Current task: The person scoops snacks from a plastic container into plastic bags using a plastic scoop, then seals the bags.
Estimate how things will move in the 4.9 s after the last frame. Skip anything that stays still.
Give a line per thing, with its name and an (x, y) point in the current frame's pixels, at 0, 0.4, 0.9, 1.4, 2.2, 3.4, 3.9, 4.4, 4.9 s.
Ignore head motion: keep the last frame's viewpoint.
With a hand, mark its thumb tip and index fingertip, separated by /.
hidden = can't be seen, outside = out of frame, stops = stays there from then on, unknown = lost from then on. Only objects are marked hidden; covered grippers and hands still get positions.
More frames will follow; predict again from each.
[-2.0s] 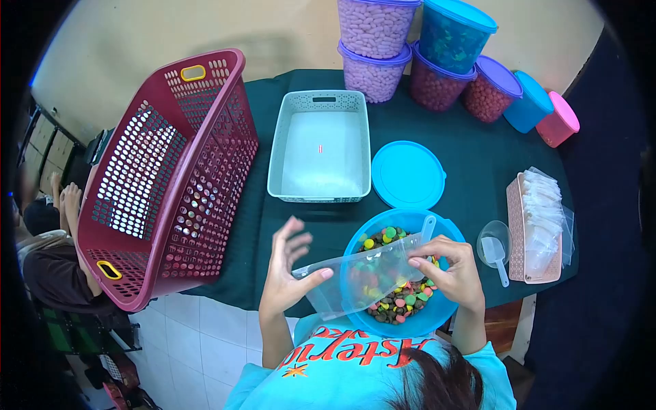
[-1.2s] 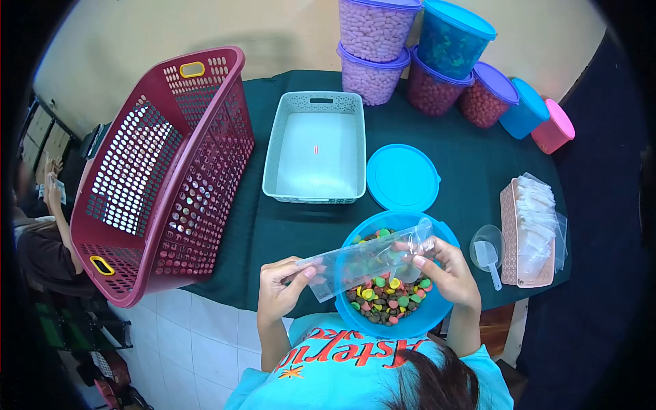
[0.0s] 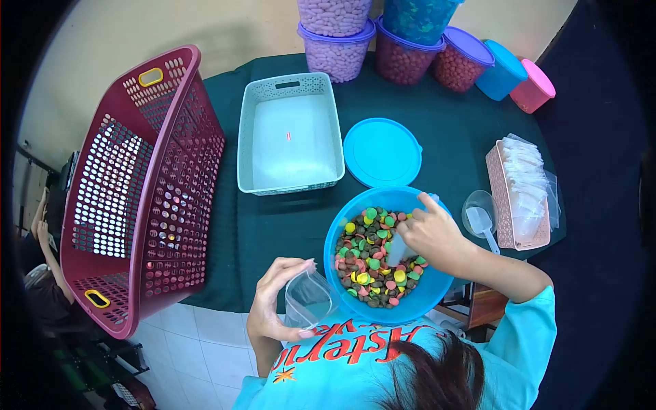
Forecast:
clear plastic zip bag: (309, 300) (338, 296) (345, 291) (326, 291) (318, 286) (296, 281) stops
translucent plastic scoop: (402, 244) (359, 225) (388, 232) (380, 229) (382, 234) (379, 273) (383, 218) (410, 257) (379, 218)
left hand: (314, 333)/(306, 263) (345, 329)/(343, 264) (353, 321)/(348, 261) (321, 332)/(332, 259) (303, 331)/(328, 256) (277, 318)/(308, 245) (280, 320)/(306, 247) (282, 320)/(308, 248) (286, 321)/(308, 246)
right hand: (414, 235)/(412, 230) (370, 229)/(359, 223) (408, 235)/(398, 222) (405, 233)/(393, 216) (386, 229)/(382, 226) (370, 272)/(374, 271) (394, 219)/(393, 205) (436, 264)/(426, 239) (399, 227)/(388, 203)

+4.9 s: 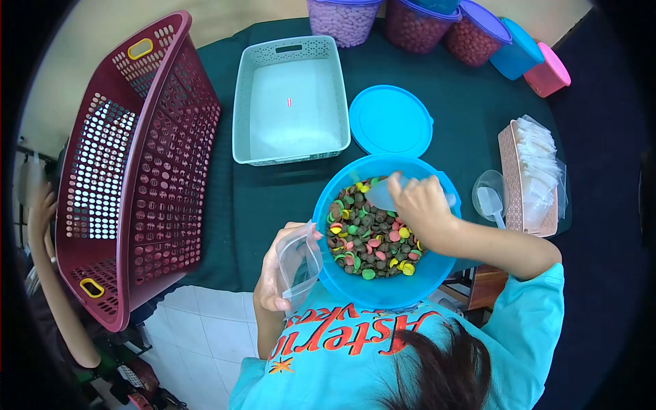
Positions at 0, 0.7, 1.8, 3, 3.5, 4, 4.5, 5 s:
clear plastic zip bag: (298, 264) (300, 268) (319, 310) (378, 260) (382, 271) (315, 307) (309, 305) (288, 314)
translucent plastic scoop: (387, 195) (383, 202) (396, 270) (466, 251) (491, 267) (397, 224) (367, 236) (403, 266)
left hand: (283, 314)/(308, 226) (287, 315)/(308, 230) (330, 355)/(308, 268) (412, 292)/(379, 222) (412, 300)/(378, 232) (319, 357)/(294, 255) (308, 360)/(299, 258) (236, 364)/(274, 268)
right hand: (409, 205)/(398, 178) (408, 219)/(389, 188) (400, 261)/(406, 261) (435, 227)/(450, 209) (459, 230)/(474, 215) (417, 210)/(404, 193) (387, 218)/(370, 207) (409, 240)/(399, 237)

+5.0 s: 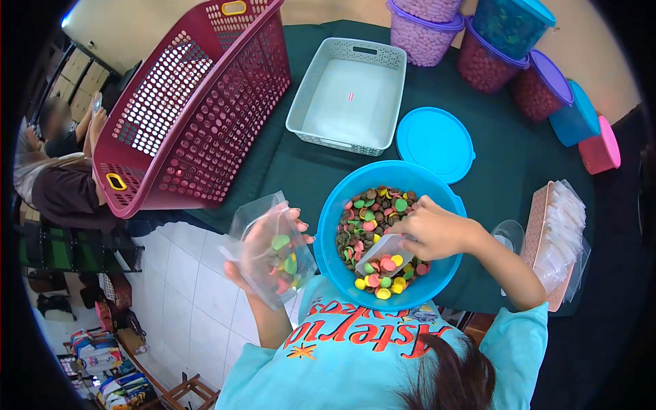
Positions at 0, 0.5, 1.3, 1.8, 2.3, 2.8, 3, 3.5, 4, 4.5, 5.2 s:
clear plastic zip bag: (271, 251) (337, 241) (327, 225) (319, 215) (383, 218) (389, 233) (389, 240) (390, 250) (391, 259) (388, 256) (366, 285)
translucent plastic scoop: (387, 256) (403, 212) (405, 227) (387, 236) stops
left hand: (206, 272)/(278, 208) (366, 284)/(343, 206) unknown
right hand: (407, 244)/(399, 239) (443, 182)/(461, 192) (446, 201)/(458, 207) (399, 260)/(401, 218) (444, 206)/(427, 177) (450, 218)/(441, 201) (446, 229)/(440, 221) (433, 276)/(430, 267) (402, 308)/(412, 301) (395, 286)/(411, 275) (326, 344)/(351, 348)

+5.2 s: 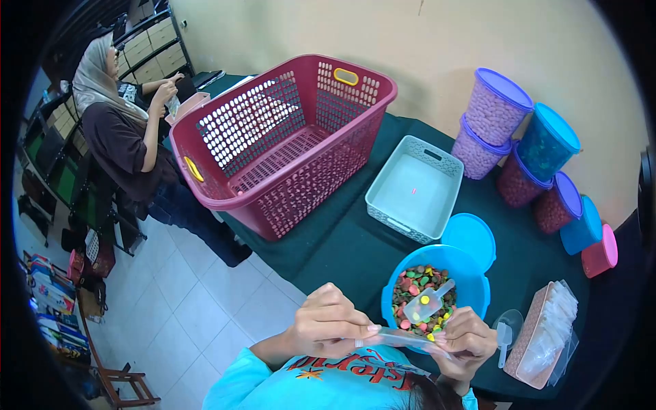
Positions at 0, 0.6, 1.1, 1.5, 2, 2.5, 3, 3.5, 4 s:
clear plastic zip bag: (400, 339) (259, 154) (281, 211) (281, 211) hidden hidden hidden hidden hidden
clear plastic zip bag: hidden hidden hidden hidden hidden hidden (554, 365) (532, 392) outside
left hand: (373, 332)/(376, 330) (210, 176)/(199, 154) (316, 309)/(318, 303) outside outside (542, 376)/(551, 366) (546, 370)/(548, 367) (540, 394)/(550, 379) outside/(517, 396)
right hand: (420, 346)/(441, 345) (321, 311)/(324, 305) (338, 369)/(343, 374) outside outside outside outside (535, 397)/(538, 393) outside/(516, 409)

